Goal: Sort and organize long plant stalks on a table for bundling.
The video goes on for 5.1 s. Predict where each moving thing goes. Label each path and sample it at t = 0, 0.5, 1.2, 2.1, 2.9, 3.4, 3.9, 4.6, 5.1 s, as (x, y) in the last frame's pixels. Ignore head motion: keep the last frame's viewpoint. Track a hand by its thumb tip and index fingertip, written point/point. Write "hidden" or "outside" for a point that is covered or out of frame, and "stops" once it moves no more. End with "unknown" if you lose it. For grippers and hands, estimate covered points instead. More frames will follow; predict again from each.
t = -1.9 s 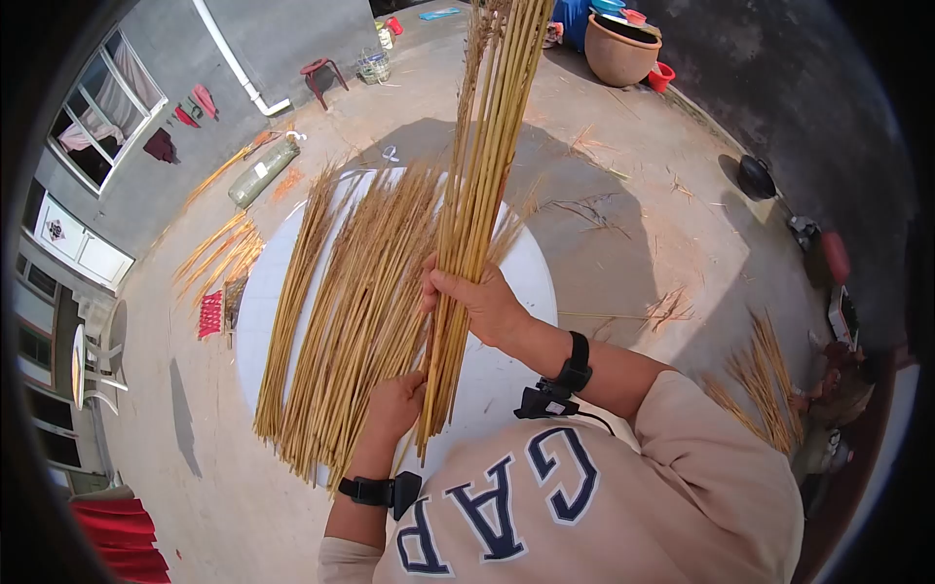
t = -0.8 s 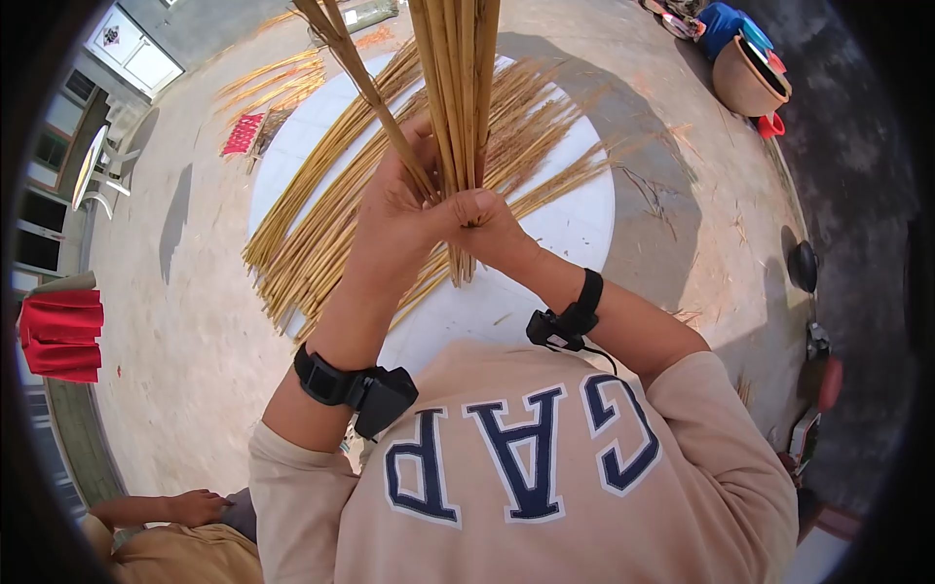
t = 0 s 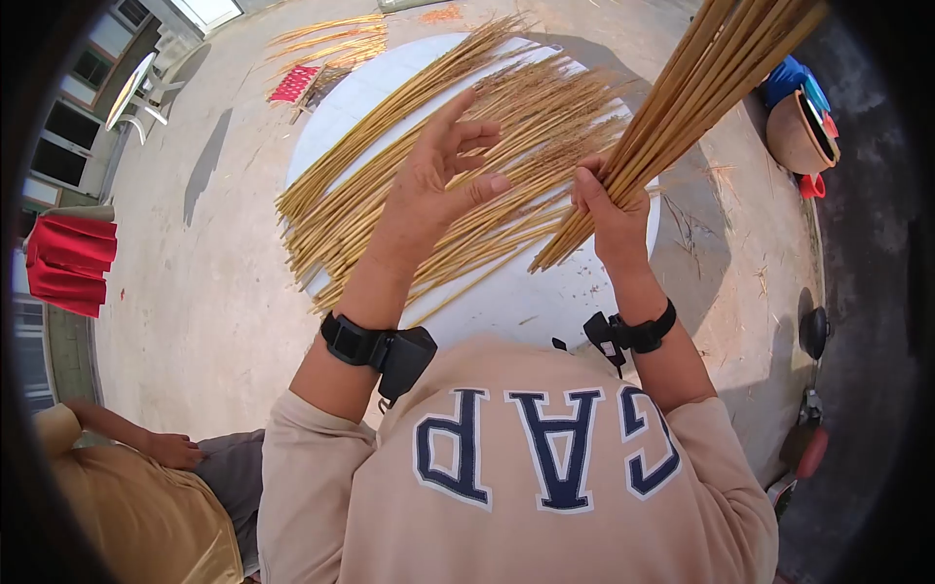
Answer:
bundle of long stalks: (669, 124) (710, 191) (738, 257) (711, 238) (732, 247) (729, 247) (726, 247) (858, 241) (655, 143)
left hand: (512, 180)/(478, 102) (312, 245)/(320, 235) (396, 329)/(387, 310) (358, 347)/(343, 337) (395, 479)/(399, 458) (384, 518)/(394, 503) (353, 422)/(347, 395) unknown
right hand: (580, 174)/(580, 169) (691, 171)/(691, 175) (717, 238)/(717, 239) (690, 221)/(690, 221) (705, 237)/(705, 238) unknown

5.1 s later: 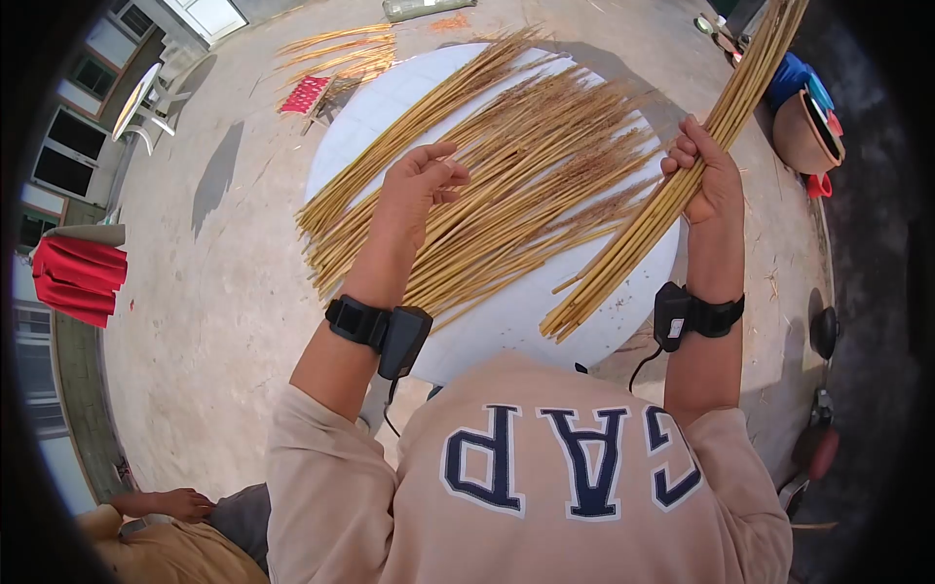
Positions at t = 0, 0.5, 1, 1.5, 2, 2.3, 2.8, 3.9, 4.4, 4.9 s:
bundle of long stalks: (691, 168) (690, 286) (742, 253) (734, 287) (710, 290) (710, 297) (706, 299) (706, 290) (638, 230) (671, 180)
left hand: (448, 165)/(452, 152) (405, 302)/(406, 294) (467, 288)/(461, 273) (456, 273)/(450, 272) (464, 277)/(456, 277) (479, 278)/(471, 276) (473, 268)/(464, 269) (465, 266)/(456, 260) (482, 257)/(471, 258) (554, 269)/(547, 263)
right hand: (688, 117)/(688, 125) (711, 247)/(709, 256) (700, 255)/(700, 261) (717, 271)/(716, 280) (696, 272)/(696, 281) (697, 279)/(696, 288) (696, 279)/(695, 290) (694, 272)/(693, 280) (607, 232)/(606, 234) (598, 227)/(591, 221)

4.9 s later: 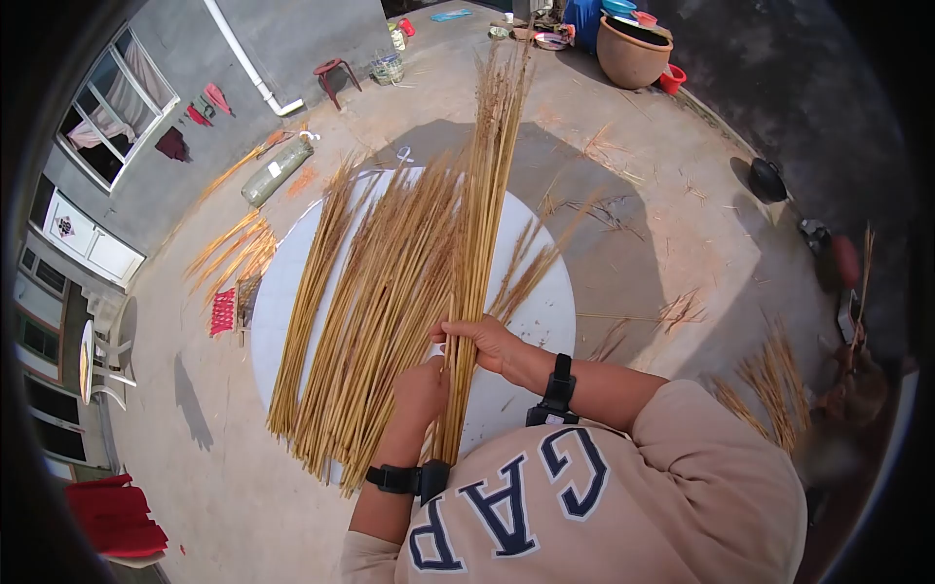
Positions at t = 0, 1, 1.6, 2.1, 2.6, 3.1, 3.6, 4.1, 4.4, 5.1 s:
bundle of long stalks: (479, 241) (408, 291) (398, 309) (436, 303) (459, 258) (499, 248) (424, 269) (296, 286) (308, 270) (397, 313)
left hand: (442, 373)/(435, 371) (448, 341)/(419, 307) (448, 354)/(435, 330) (486, 374)/(461, 315) (488, 366)/(428, 284) (472, 400)/(447, 352) (417, 418)/(405, 386) (289, 399)/(279, 381) (297, 395)/(287, 381) (351, 424)/(345, 411)
right hand: (444, 325)/(441, 321) (428, 367)/(425, 309) (432, 393)/(408, 323) (447, 371)/(436, 341) (456, 342)/(449, 318) (462, 283)/(464, 285) (463, 328)/(465, 319) (517, 396)/(511, 352) unknown

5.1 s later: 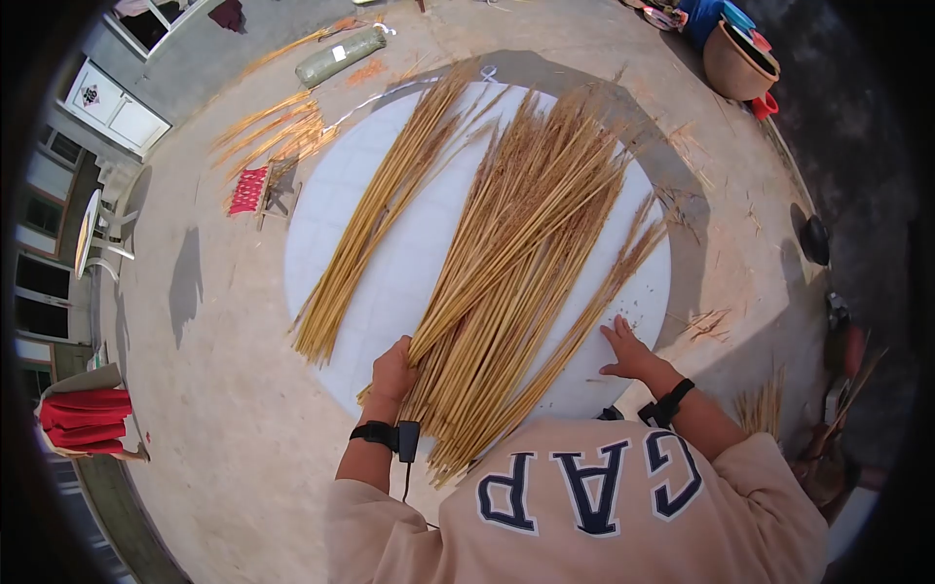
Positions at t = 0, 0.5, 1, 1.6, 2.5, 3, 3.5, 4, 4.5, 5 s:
bundle of long stalks: (504, 248) (461, 214) (417, 162) (460, 130) (538, 145) (436, 200) (430, 216) (410, 259) stops
left hand: (413, 364)/(410, 348) (397, 373)/(390, 362) (374, 329)/(365, 314) (397, 247)/(392, 228) (451, 265)/(448, 247) (386, 343)/(369, 323) (384, 346)/(356, 309) (409, 380)/(385, 348) (412, 473)/(412, 480) (401, 453)/(392, 452)
right hand: (603, 376)/(604, 328) (605, 374)/(606, 329) (604, 377)/(605, 329) (608, 378)/(605, 329) (607, 377)/(605, 329) (607, 378)/(605, 330) (606, 374)/(605, 326) (615, 336)/(619, 319) (580, 316)/(578, 323) (591, 306)/(590, 313)

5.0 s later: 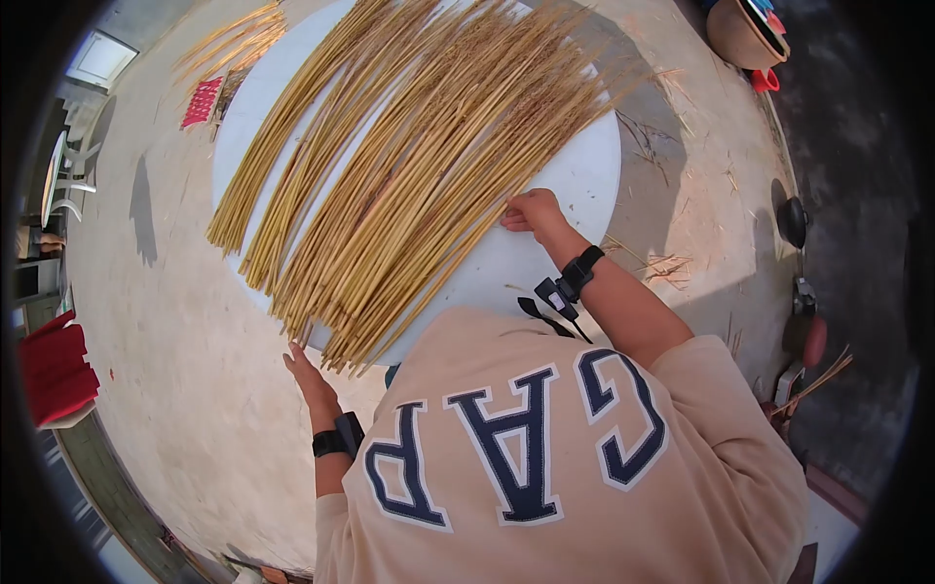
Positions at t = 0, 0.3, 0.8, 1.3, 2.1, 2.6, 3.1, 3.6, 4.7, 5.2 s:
bundle of long stalks: hidden hidden (524, 237) (539, 229) (520, 205) (525, 215) (534, 221) (529, 218) (531, 207) (536, 215)
left hand: (291, 346)/(290, 348) (368, 330)/(367, 305) (423, 294)/(422, 272) (412, 268)/(413, 254) (436, 276)/(438, 290) (445, 281)/(436, 281) (449, 278)/(441, 266) (437, 260)/(425, 257) (453, 279)/(454, 273) (437, 273)/(430, 264)
right hand: (509, 194)/(509, 204) (504, 195)/(505, 208) (532, 224)/(524, 227) (532, 225)/(528, 228) (508, 215)/(498, 212) (509, 214)/(498, 216) (514, 222)/(510, 223) (512, 217)/(508, 216) (505, 215)/(500, 211) (513, 223)/(508, 223)

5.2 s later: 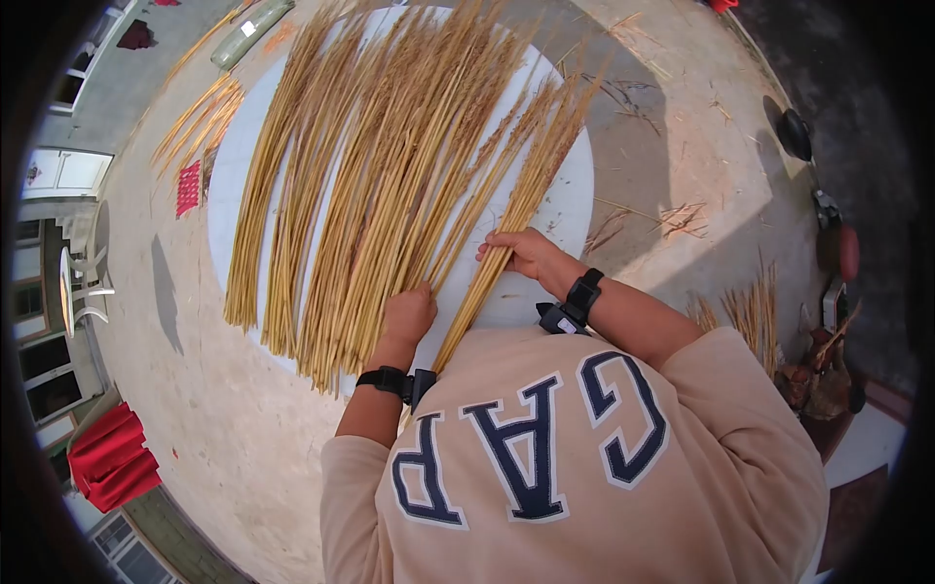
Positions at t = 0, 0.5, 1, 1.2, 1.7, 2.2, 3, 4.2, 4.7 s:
bundle of long stalks: (511, 222) (513, 226) (515, 221) (505, 221) (512, 216) (601, 135) (617, 116) (666, 136) (633, 160)
left hand: (434, 303)/(424, 297) (435, 308)/(426, 307) (432, 311)/(422, 307) (457, 315)/(448, 313) (440, 309)/(428, 303) (426, 315)/(413, 307) (414, 334)/(405, 314) (387, 325)/(376, 311) (390, 336)/(383, 320)
right hand: (489, 237)/(487, 237) (489, 239)/(486, 239) (488, 239)/(482, 237) (482, 236)/(475, 237) (492, 225)/(486, 229) (619, 75)/(607, 80) (588, 78)/(597, 52) (624, 120)/(640, 99) (558, 155)/(568, 131)

